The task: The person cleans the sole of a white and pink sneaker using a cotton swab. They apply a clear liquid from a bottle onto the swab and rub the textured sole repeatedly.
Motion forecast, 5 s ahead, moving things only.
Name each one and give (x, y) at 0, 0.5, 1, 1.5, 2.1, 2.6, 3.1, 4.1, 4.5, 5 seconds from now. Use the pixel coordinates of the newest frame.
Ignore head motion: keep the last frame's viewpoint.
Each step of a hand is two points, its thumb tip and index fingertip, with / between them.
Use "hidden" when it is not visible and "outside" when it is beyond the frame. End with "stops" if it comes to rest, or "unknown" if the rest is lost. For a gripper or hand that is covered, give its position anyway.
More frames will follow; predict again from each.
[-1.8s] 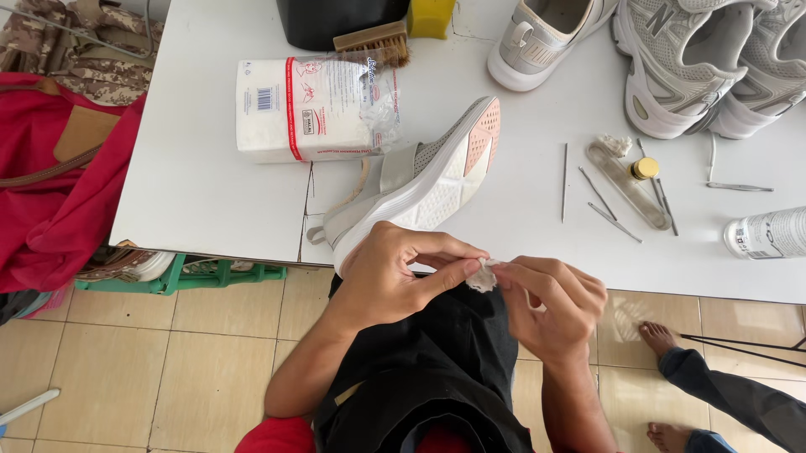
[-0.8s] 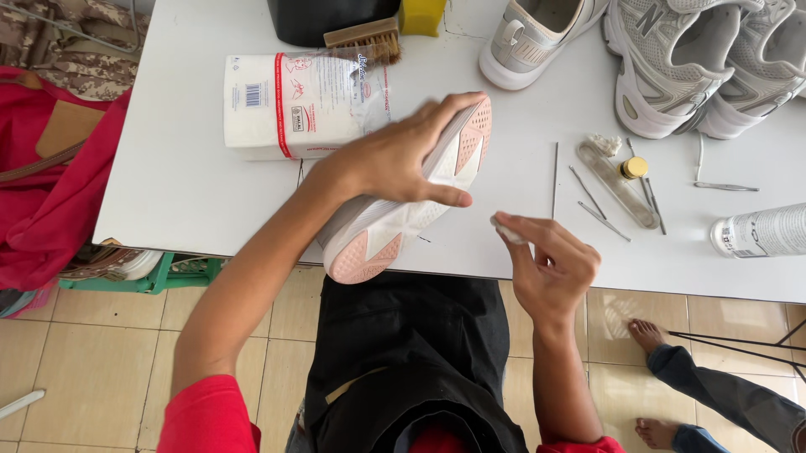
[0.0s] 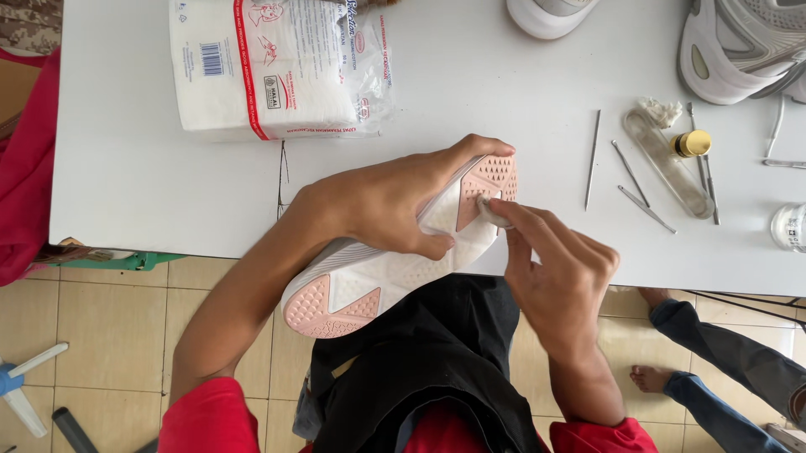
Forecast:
cotton swab on thin metal stick: (495, 213) (518, 216) (512, 207) (505, 199) (510, 202) (509, 199) (480, 205) (483, 202) (512, 204) (507, 204)
right hand: (523, 215)/(495, 205) (532, 208)/(513, 208) (540, 201)/(509, 199) (525, 195)/(501, 188) (538, 197)/(506, 195) (529, 189)/(500, 194) (506, 193)/(474, 209) (517, 195)/(479, 197) (531, 190)/(505, 190) (515, 197)/(496, 194)

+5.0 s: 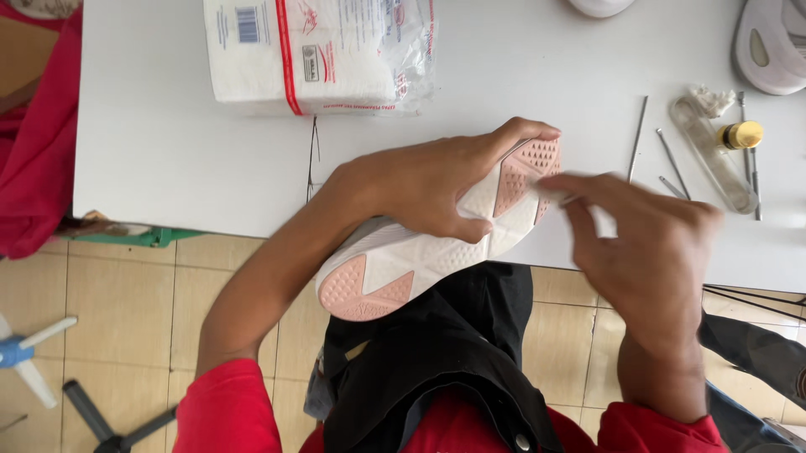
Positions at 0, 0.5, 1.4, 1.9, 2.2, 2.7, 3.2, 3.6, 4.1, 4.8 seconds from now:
cotton swab on thin metal stick: (552, 191) (512, 193) (520, 198) (535, 202) (521, 202) (559, 195) (562, 201) (541, 196) (566, 197) (568, 186)
right hand: (560, 185)/(542, 181) (565, 187)/(513, 194) (569, 198)/(521, 195) (562, 201)/(536, 194) (561, 200)/(514, 202) (583, 192)/(558, 187) (587, 198)/(562, 191) (562, 205)/(540, 189) (586, 202)/(565, 187) (591, 198)/(569, 178)

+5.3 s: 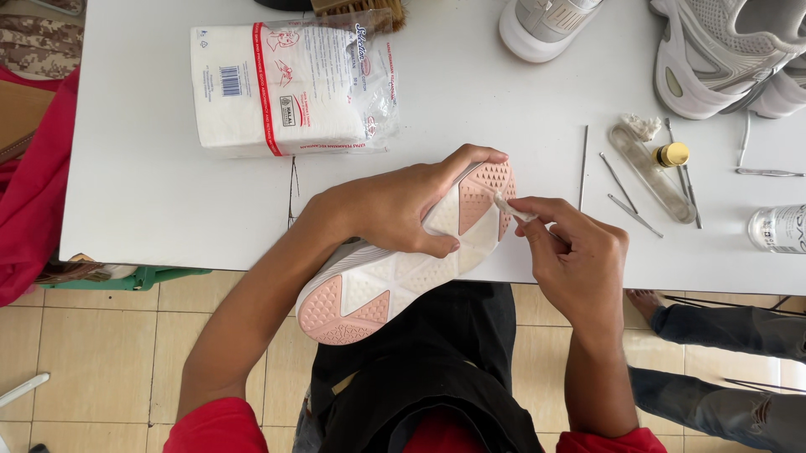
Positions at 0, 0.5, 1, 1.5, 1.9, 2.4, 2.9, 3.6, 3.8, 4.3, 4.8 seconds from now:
cotton swab on thin metal stick: (515, 211) (507, 210) (506, 211) (502, 219) (517, 214) (535, 211) (494, 210) (509, 212) (507, 208) (495, 209) (506, 212)
right hand: (539, 223)/(514, 207) (528, 216)/(503, 206) (525, 217)/(503, 206) (524, 219)/(499, 212) (534, 218)/(511, 208) (554, 212)/(531, 203) (526, 215)/(495, 205) (531, 215)/(504, 207) (528, 212)/(504, 204) (520, 210)/(496, 203) (528, 215)/(505, 207)

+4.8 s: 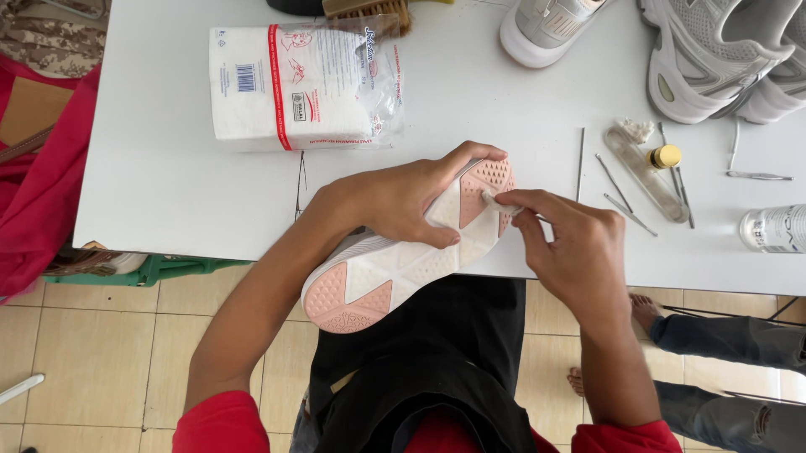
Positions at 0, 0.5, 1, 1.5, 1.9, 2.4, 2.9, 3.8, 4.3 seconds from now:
cotton swab on thin metal stick: (504, 206) (499, 205) (498, 208) (503, 208) (500, 206) (509, 211) (513, 198) (500, 209) (520, 203)

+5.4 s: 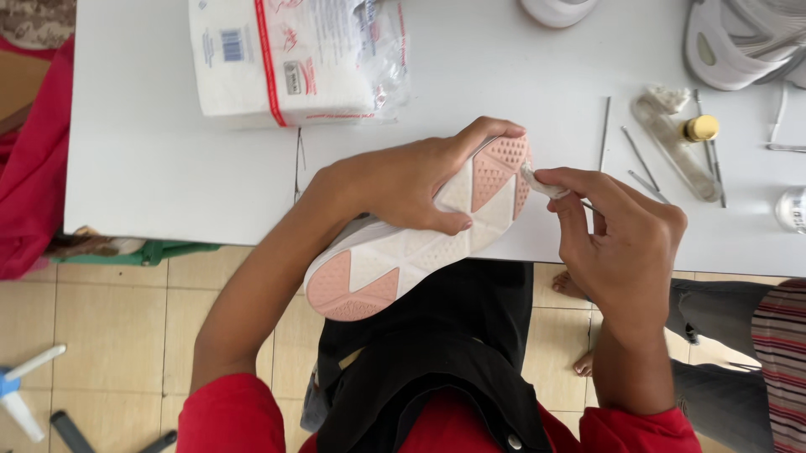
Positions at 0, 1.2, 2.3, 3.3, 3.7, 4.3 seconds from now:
cotton swab on thin metal stick: (547, 187) (536, 170) (541, 172) (532, 180) (507, 180) (509, 182)
right hand: (573, 188)/(539, 178) (562, 172)/(532, 166) (584, 162)/(545, 162) (564, 174)/(530, 171) (542, 176)/(512, 175) (550, 182)/(512, 178)

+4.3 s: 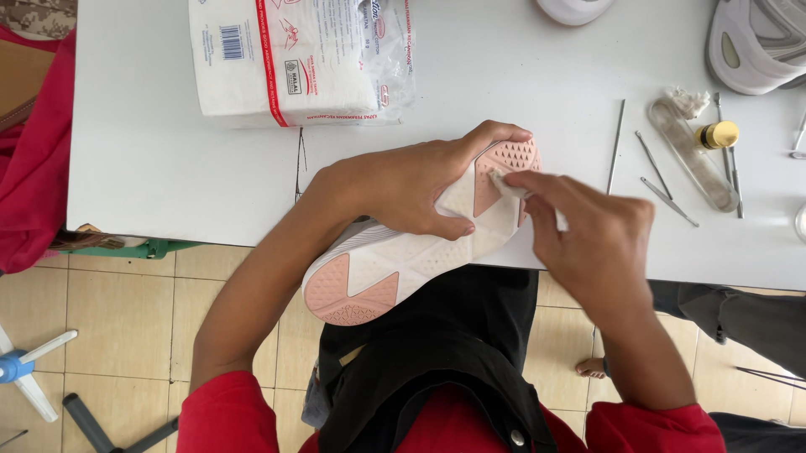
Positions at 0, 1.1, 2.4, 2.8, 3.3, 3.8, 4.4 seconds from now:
cotton swab on thin metal stick: (511, 187) (510, 192) (511, 190) (531, 189) (521, 189) (499, 189) (498, 185)
right hand: (554, 189)/(514, 184) (546, 192)/(514, 184) (547, 189)/(512, 183) (565, 182)/(531, 177) (565, 180)/(523, 179) (557, 190)/(505, 185) (544, 183)/(501, 187)

